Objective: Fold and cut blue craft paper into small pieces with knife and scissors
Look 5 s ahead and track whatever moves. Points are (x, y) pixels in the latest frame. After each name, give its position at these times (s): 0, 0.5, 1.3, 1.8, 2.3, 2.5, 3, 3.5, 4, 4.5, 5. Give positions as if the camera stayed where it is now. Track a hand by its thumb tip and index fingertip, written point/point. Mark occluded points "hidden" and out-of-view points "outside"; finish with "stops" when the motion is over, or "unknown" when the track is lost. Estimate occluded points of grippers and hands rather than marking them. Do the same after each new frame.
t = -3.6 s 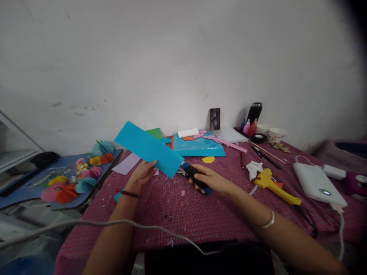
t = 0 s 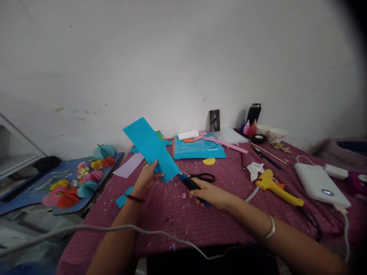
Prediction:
long blue paper sheet: (148, 148) (150, 146) (150, 144) (156, 147) (156, 148) (156, 148) (157, 146) (158, 146) (152, 148) (157, 147) (162, 153)
right hand: (189, 195)/(187, 188) (188, 193)/(188, 191) (189, 193)/(189, 191) (189, 192)/(189, 190) (190, 196)/(186, 189) (188, 192)/(188, 192) (190, 190)/(190, 188) (190, 188)/(191, 187) (192, 189)/(190, 187) (190, 191)/(189, 189) (191, 188)/(192, 187)

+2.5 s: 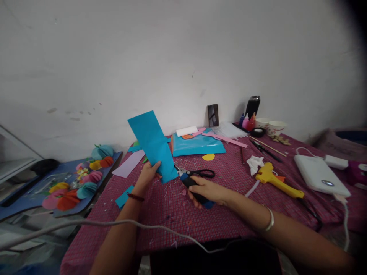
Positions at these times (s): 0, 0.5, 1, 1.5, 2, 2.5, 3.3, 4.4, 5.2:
long blue paper sheet: (154, 146) (155, 144) (156, 144) (149, 146) (155, 145) (160, 151) (164, 154) (166, 155) (169, 159)
blue and black utility knife: (191, 185) (193, 183) (193, 182) (194, 181) (194, 184) (195, 182) (196, 179) (195, 173) (198, 174)
left hand: (163, 163)/(162, 162) (162, 161)/(161, 162) (164, 162)/(164, 164) (159, 160)/(159, 160) (165, 162)/(166, 163) (169, 168)/(171, 168) (171, 169)/(174, 167) (165, 167)/(167, 162) (163, 160)/(163, 160)
right hand: (188, 190)/(188, 190) (189, 187)/(189, 186) (190, 185)/(191, 184) (192, 187)/(190, 184) (190, 188)/(189, 186) (191, 185)/(191, 184) (192, 182)/(192, 181) (195, 180)/(194, 178) (191, 181)/(188, 177)

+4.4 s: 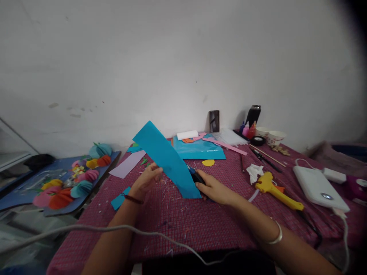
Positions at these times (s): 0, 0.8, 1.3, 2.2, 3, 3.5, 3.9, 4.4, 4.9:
long blue paper sheet: (166, 157) (170, 162) (169, 162) (169, 164) (171, 169) (175, 172) (174, 175) (178, 180) (176, 178)
left hand: (165, 169)/(167, 165) (163, 163)/(164, 163) (163, 162)/(162, 160) (167, 165)/(166, 163) (160, 166)/(163, 161) (166, 162)/(166, 166) (164, 161)/(162, 165) (170, 164)/(168, 168) (159, 155)/(158, 153)
right hand: (195, 185)/(194, 183) (192, 186)/(188, 181) (191, 187)/(191, 188) (191, 188)/(193, 191) (192, 189)/(195, 190) (190, 185)/(192, 185) (191, 185)/(193, 188) (190, 184)/(191, 184) (190, 181)/(192, 183)

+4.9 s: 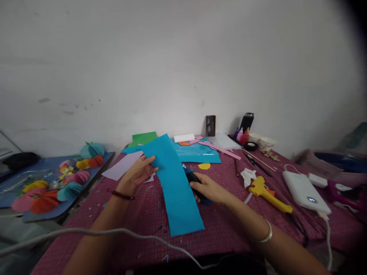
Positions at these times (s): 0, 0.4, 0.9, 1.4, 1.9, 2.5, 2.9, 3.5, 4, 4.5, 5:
long blue paper sheet: (174, 181) (174, 175) (165, 170) (170, 176) (171, 176) (169, 176) (174, 173) (176, 181) (172, 161) (160, 204) (157, 205)
blue and black utility knife: (193, 180) (191, 172) (187, 178) (188, 175) (189, 176) (189, 174) (189, 171) (185, 173) (183, 198) (182, 218) (177, 219)
left hand: (157, 157)/(156, 155) (160, 151)/(159, 150) (149, 146)/(150, 151) (157, 150)/(154, 157) (158, 154)/(155, 155) (157, 144)/(151, 159) (162, 146)/(159, 152) (146, 169)/(159, 167) (147, 189)/(157, 184) outside/(150, 250) outside/(159, 233)
right hand: (188, 184)/(190, 186) (186, 175)/(184, 177) (184, 178)/(187, 185) (187, 178)/(189, 184) (187, 179)/(190, 184) (187, 179)/(189, 184) (188, 179)/(188, 181) (189, 181)/(184, 170) unknown

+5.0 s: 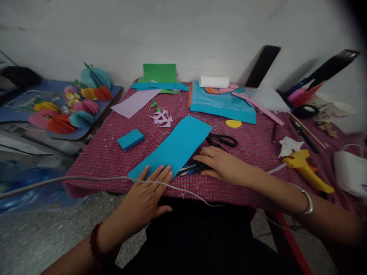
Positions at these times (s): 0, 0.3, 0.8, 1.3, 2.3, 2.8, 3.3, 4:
blue and black utility knife: (195, 169) (195, 168) (192, 172) (189, 177) (185, 184) (213, 161) (240, 132) hidden
left hand: (173, 208)/(175, 176) (160, 181)/(169, 166) (160, 174)/(168, 158) (160, 174)/(169, 158) (160, 174)/(168, 158) (148, 159)/(155, 149) (200, 156)/(196, 143) (182, 148)/(182, 144)
right hand: (202, 173)/(193, 162) (203, 172)/(194, 164) (199, 177)/(191, 166) (197, 182)/(189, 171) (189, 190)/(181, 179) (222, 165)/(215, 155) (246, 138)/(244, 132) (213, 141)/(201, 125)

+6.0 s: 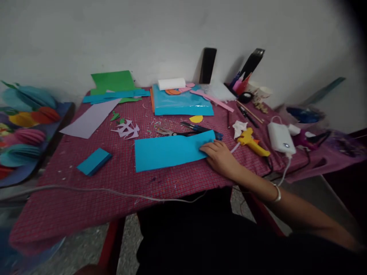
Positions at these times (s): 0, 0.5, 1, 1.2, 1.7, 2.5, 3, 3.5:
long blue paper sheet: (173, 151) (173, 151) (178, 157) (176, 163) (183, 176) (181, 177) (185, 181) (182, 177)
right hand: (205, 157)/(198, 152) (205, 157)/(198, 151) (204, 160)/(196, 155) (206, 167)/(198, 163) (226, 180)/(212, 160) (225, 186)/(214, 175) (224, 186)/(215, 181) (219, 171)/(224, 177)

